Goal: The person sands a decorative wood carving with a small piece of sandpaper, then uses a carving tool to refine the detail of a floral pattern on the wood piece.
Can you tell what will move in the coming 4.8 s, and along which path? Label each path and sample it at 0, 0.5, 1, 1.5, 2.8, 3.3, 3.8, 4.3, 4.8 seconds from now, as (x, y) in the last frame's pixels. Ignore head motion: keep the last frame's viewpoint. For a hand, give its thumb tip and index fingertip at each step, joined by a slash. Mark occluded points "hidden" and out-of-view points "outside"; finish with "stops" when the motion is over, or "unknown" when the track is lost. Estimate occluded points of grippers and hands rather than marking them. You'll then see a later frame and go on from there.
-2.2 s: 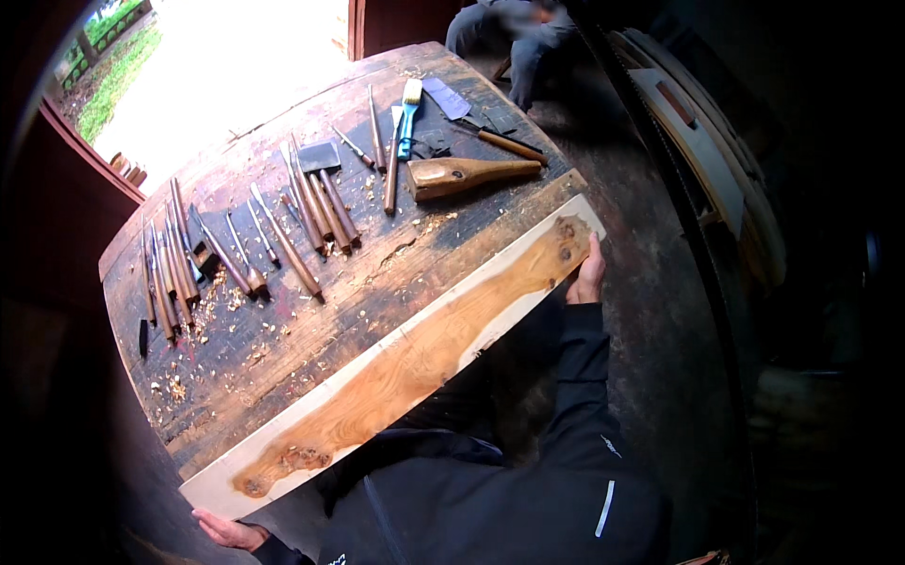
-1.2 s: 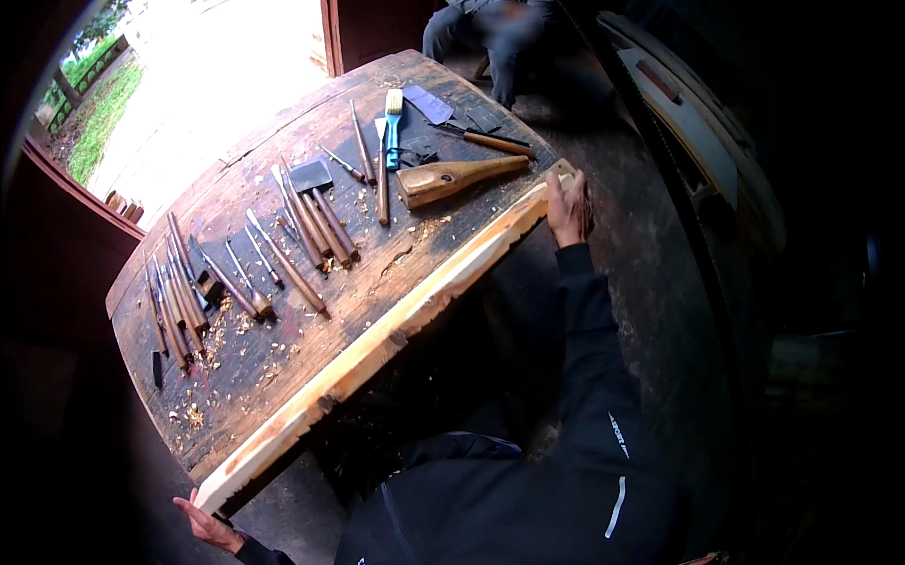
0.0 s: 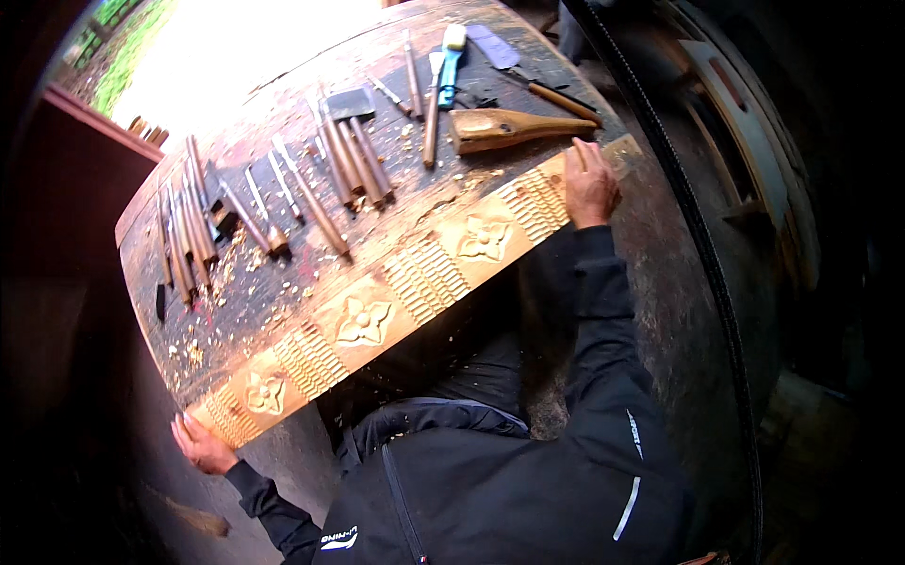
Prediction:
long carved wooden plank: (396, 297) (383, 315) (403, 344) (415, 337) (417, 274) (406, 309) (366, 325) (375, 323) (375, 327)
left hand: (186, 414)/(177, 415) (209, 398)/(200, 388) (218, 399)/(220, 387) (224, 402)/(221, 389) (386, 417)/(352, 395) (301, 403)/(278, 392) (244, 377)/(235, 374) (243, 383)/(233, 376) (241, 385)/(234, 377)
right hand: (570, 151)/(577, 138) (586, 153)/(587, 141) (634, 173)/(632, 155) (626, 152)/(623, 138) (594, 139)/(592, 128) (605, 142)/(601, 130) (552, 134)/(552, 117) (323, 204)/(331, 202) (462, 101)/(467, 97)

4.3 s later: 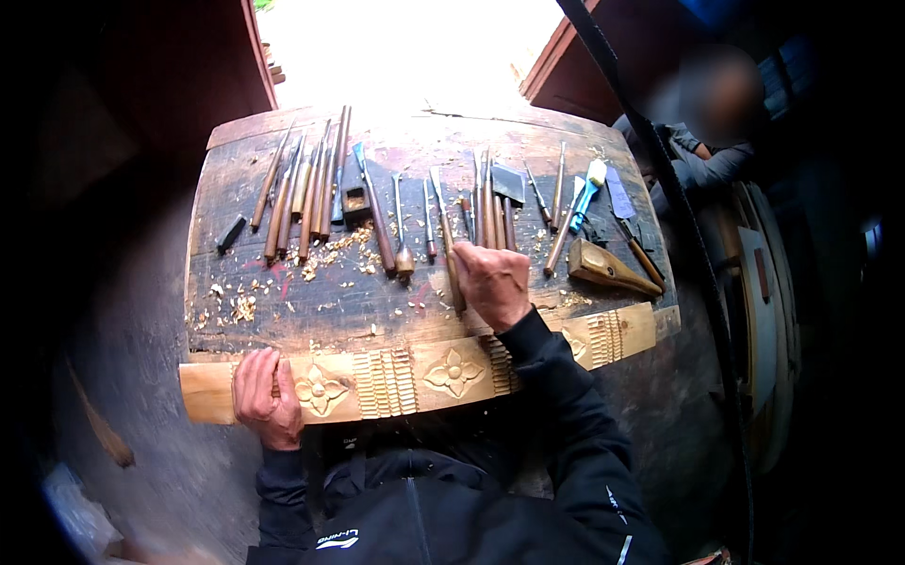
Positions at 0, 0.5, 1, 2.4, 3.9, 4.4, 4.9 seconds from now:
carving gouge with light brown handle: (641, 254) (641, 254) (641, 254) (648, 267) (404, 192) (422, 181) (597, 390)
flat chisel with brown handle: (563, 230) (563, 230) (572, 211) (546, 210) stops
left hand: (277, 366)/(270, 355) (274, 367)/(270, 356) (276, 366)/(272, 356) (266, 364)/(262, 354) (291, 366)/(281, 355) (281, 364)/(272, 352) (329, 368)/(317, 350)
right hand: (450, 255)/(457, 257) (584, 229)/(587, 227) (555, 234)/(560, 225) (612, 225)/(616, 227) (408, 184)/(401, 195) (437, 196)/(412, 179) (608, 376)/(604, 358)

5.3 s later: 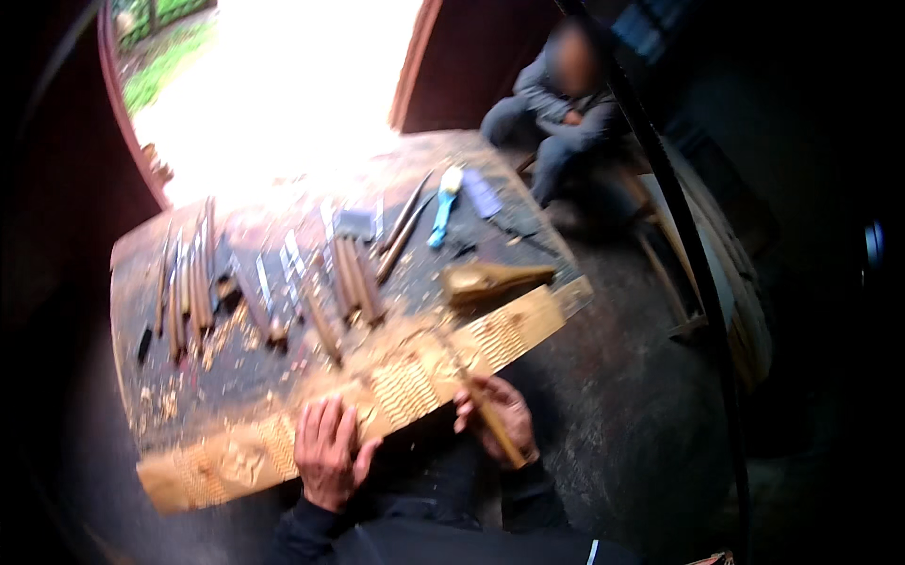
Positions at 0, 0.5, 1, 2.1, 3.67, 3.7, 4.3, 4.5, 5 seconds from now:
long carved wooden plank: (365, 411) (365, 414) (368, 422) (300, 446) (300, 444) (294, 444) (241, 436) (223, 427) (221, 427)
carving gouge with light brown handle: (485, 410) (443, 447) (429, 454) (393, 419) (359, 421) (359, 421) (300, 442) (267, 438) (407, 485)
small dark folded sandpaper piece: (144, 343) (144, 343) (144, 343) (155, 323) (270, 257) stops
left hand: (373, 443)/(349, 411) (374, 450)/(346, 392) (379, 445)/(349, 389) (160, 331)/(146, 304) (199, 391)/(198, 383) (211, 402)/(211, 393) (194, 432)/(168, 413) (176, 404)/(151, 385) (190, 428)/(165, 409)
right hand: (486, 400)/(469, 378) (426, 459)/(416, 420) (401, 460)/(399, 444) (385, 462)/(363, 413) (364, 457)/(331, 415) (363, 457)/(331, 415) (303, 470)/(272, 419) (260, 473)/(243, 417) (376, 518)/(378, 463)

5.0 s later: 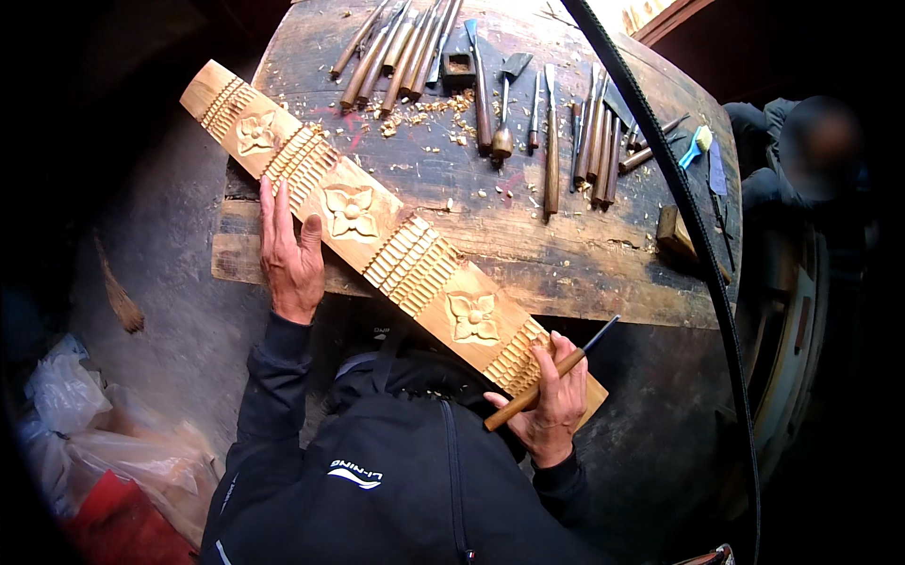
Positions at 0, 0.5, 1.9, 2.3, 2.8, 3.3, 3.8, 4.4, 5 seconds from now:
long carved wooden plank: (365, 226) (365, 220) (344, 200) (347, 199) (351, 210) (351, 213) (359, 218) stops
carving gouge with light brown handle: (547, 379) (524, 349) (552, 88) (554, 91) (565, 239) (531, 383) stops
left hand: (317, 214)/(280, 178) (333, 207)/(285, 170) (343, 200)/(288, 169) (348, 199)/(291, 167) (326, 237)/(283, 216) (485, 356)/(504, 328) stops
right hand: (486, 392)/(538, 345) (481, 356)/(513, 323) (519, 87)/(515, 74) (524, 97)/(515, 82) (552, 215)/(537, 167) (510, 397)/(507, 364) (516, 386)/(507, 349) stops

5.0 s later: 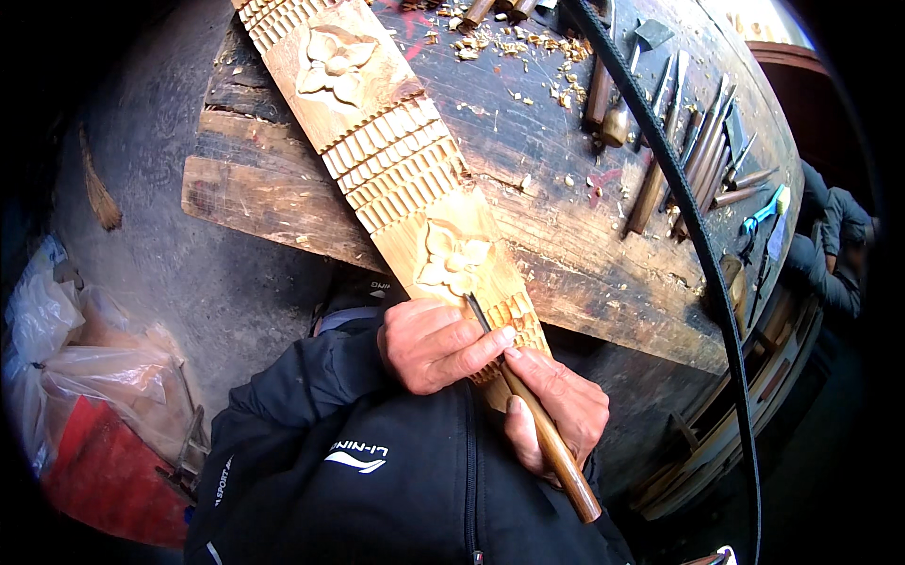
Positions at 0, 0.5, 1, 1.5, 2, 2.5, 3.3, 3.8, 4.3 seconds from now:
carving gouge with light brown handle: (533, 411) (531, 409) (529, 406) (516, 402) (511, 398) (510, 399) (522, 400) (519, 405) (515, 406)
left hand: (476, 355)/(512, 331) (477, 355)/(512, 331) (476, 353)/(510, 328) (476, 351)/(499, 329) (477, 346)/(497, 328) (475, 341)/(495, 324) (478, 356)/(510, 339) (473, 357)/(506, 335) (474, 353)/(502, 332)
right hand: (509, 400)/(513, 352) (506, 399)/(512, 352) (505, 394)/(511, 352) (495, 389)/(501, 347) (492, 386)/(498, 347) (489, 388)/(496, 348) (500, 395)/(509, 358) (495, 395)/(505, 355) (492, 391)/(502, 352)

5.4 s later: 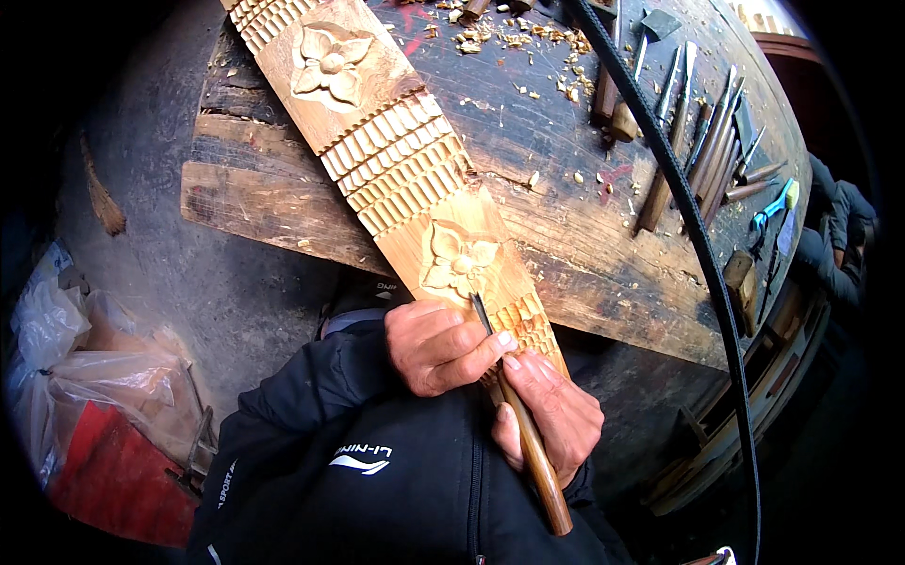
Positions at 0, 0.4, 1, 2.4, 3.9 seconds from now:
carving gouge with light brown handle: (522, 417) (524, 419) (520, 411) (527, 401) (568, 402)
left hand: (482, 358)/(510, 341) (483, 357)/(508, 338) (486, 350)/(506, 331) (484, 344)/(510, 333) (497, 353)/(523, 322)
right hand: (499, 400)/(509, 360) (500, 399)/(511, 360) (497, 393)/(507, 355) (501, 398)/(513, 356) (530, 372)/(530, 334)

